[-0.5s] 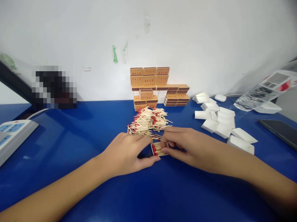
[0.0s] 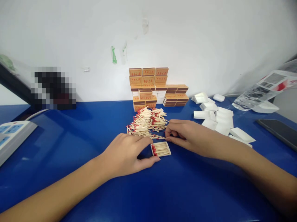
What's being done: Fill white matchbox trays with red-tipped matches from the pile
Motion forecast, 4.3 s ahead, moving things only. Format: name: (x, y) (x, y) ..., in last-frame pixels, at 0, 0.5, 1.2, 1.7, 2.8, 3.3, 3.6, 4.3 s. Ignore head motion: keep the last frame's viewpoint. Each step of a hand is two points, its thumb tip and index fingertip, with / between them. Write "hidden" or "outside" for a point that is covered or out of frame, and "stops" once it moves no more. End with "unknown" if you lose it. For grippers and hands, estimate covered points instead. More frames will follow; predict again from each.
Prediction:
red-tipped match: (160, 138) (159, 146) hidden hidden hidden hidden hidden hidden
red-tipped match: hidden hidden hidden (167, 133) (166, 132) (160, 148) hidden hidden
right hand: (168, 137)/(173, 141) (164, 145)/(166, 149) (161, 148)/(161, 151) (173, 132)/(178, 134) (173, 129)/(175, 132) (168, 150)/(172, 154) (172, 130)/(171, 133) (163, 150)/(166, 154)

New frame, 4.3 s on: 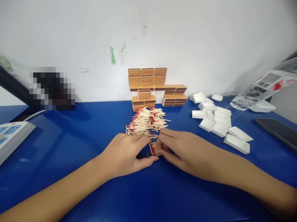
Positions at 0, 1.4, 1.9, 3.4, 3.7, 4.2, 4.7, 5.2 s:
red-tipped match: hidden hidden hidden (161, 132) (157, 144) hidden hidden hidden
right hand: (162, 149)/(165, 153) (160, 151)/(163, 154) (163, 135)/(165, 137) (170, 132)/(173, 136) (165, 143)/(169, 146) (162, 144)/(163, 148) (163, 146)/(162, 150) (159, 148)/(161, 149)

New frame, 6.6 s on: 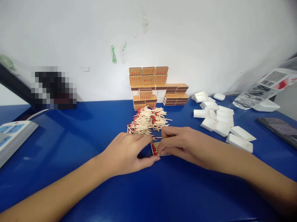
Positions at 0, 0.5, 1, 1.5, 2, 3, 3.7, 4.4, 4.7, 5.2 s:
white matchbox tray: (161, 149) (161, 149) (160, 149) (161, 149) (161, 149) (161, 148) (163, 148) (163, 148) (167, 133) (169, 118)
orange matchbox sleeve: (183, 96) (183, 96) (183, 96) (183, 96) (183, 96) (183, 96) (187, 92) (153, 121) (151, 116) (152, 118)
left hand: (157, 156)/(148, 149) (157, 157)/(148, 149) (157, 157)/(148, 149) (156, 156)/(150, 147) (156, 157)/(150, 148) (156, 156)/(152, 144) (158, 147)/(152, 130) (150, 130)/(146, 115) (147, 128)/(145, 113) (148, 131)/(149, 116)
right hand: (163, 150)/(162, 157) (163, 150)/(163, 156) (164, 150)/(164, 154) (167, 142)/(165, 146) (161, 142)/(163, 143) (200, 112)/(204, 106) (187, 91)/(194, 98) (172, 157)/(168, 139) (174, 139)/(171, 130) (177, 124)/(171, 116)

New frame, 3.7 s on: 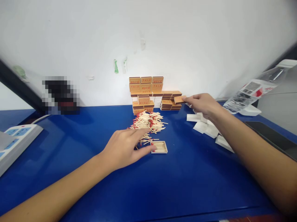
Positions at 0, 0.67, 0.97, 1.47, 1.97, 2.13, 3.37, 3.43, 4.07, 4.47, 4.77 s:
white matchbox tray: (159, 147) (159, 147) (163, 134) (164, 121) hidden hidden hidden hidden hidden hidden hidden
orange matchbox sleeve: (179, 99) (150, 123) (148, 120) (149, 122) (154, 123) (148, 117) (128, 103) stops
left hand: (155, 147)/(150, 132) (148, 131)/(145, 119) (145, 130)/(144, 118) (146, 133)/(147, 120) (149, 134)/(149, 123) (147, 128)/(145, 117) (127, 105)/(123, 107) (127, 105)/(123, 107) (124, 114)/(121, 115) (135, 125)/(134, 124) (137, 126)/(136, 124)
right hand: (181, 99)/(187, 104) (167, 155)/(164, 140) (169, 139)/(166, 132) (170, 127)/(166, 120) (159, 131)/(154, 118) (157, 130)/(153, 112) (172, 115)/(170, 118) (172, 115)/(170, 118) (177, 103)/(177, 108) (192, 117)/(196, 115) (188, 121)/(190, 116)

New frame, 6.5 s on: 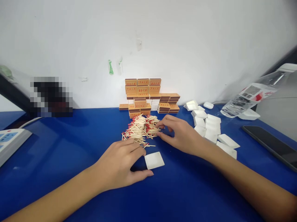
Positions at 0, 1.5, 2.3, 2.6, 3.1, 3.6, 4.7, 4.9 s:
white matchbox tray: (154, 160) (151, 152) (151, 153) stops
small bunch of red-tipped matches: (153, 131) (152, 147) (152, 153) (152, 154) (151, 154) (151, 154) (151, 159) (151, 158)
left hand: (152, 172)/(144, 157) (148, 160)/(145, 149) (148, 160)/(144, 150) (148, 161)/(145, 151) stops
right hand: (158, 133)/(157, 129) (160, 146)/(160, 148) (160, 162)/(164, 156) (160, 154)/(162, 159) (157, 152)/(157, 155) (159, 153)/(161, 157) (153, 156)/(154, 162) (153, 155)/(156, 160)

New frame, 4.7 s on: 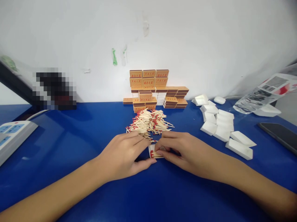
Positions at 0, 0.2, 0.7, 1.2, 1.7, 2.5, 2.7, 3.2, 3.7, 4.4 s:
small bunch of red-tipped matches: hidden hidden hidden (163, 129) (164, 127) (156, 145) (156, 148) (157, 151) (158, 153) (158, 153)
right hand: (159, 152)/(160, 157) (159, 150)/(162, 155) (168, 133)/(163, 129) (167, 130)/(169, 132) (172, 128)/(173, 130) (164, 143)/(162, 147) (163, 146)/(160, 149) (161, 148)/(159, 152) (165, 142)/(162, 146) (167, 133)/(163, 127)

